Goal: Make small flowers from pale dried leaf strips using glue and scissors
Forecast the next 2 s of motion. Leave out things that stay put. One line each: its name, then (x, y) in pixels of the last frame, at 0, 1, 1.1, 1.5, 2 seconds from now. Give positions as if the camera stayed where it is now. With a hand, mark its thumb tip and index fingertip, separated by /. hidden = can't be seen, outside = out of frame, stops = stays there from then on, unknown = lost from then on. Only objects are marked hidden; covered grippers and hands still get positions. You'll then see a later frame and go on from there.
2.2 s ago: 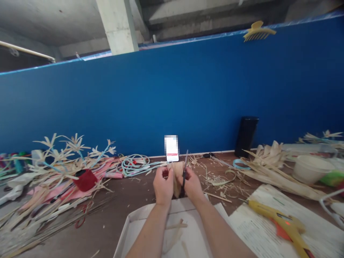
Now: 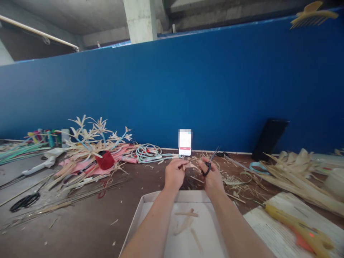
pale dried leaf piece: (191, 165) (186, 162) (186, 161) (184, 160) (167, 152)
small black-handled scissors: (209, 164) (200, 164) (201, 164) (203, 164) (190, 169)
left hand: (185, 165)/(189, 161) (193, 166)/(191, 163) (193, 166)/(190, 163) (192, 165)/(189, 163) (176, 156)/(174, 155)
right hand: (199, 162)/(201, 158) (191, 168)/(193, 158) (192, 168)/(194, 158) (195, 166)/(196, 158) (186, 169)/(185, 164)

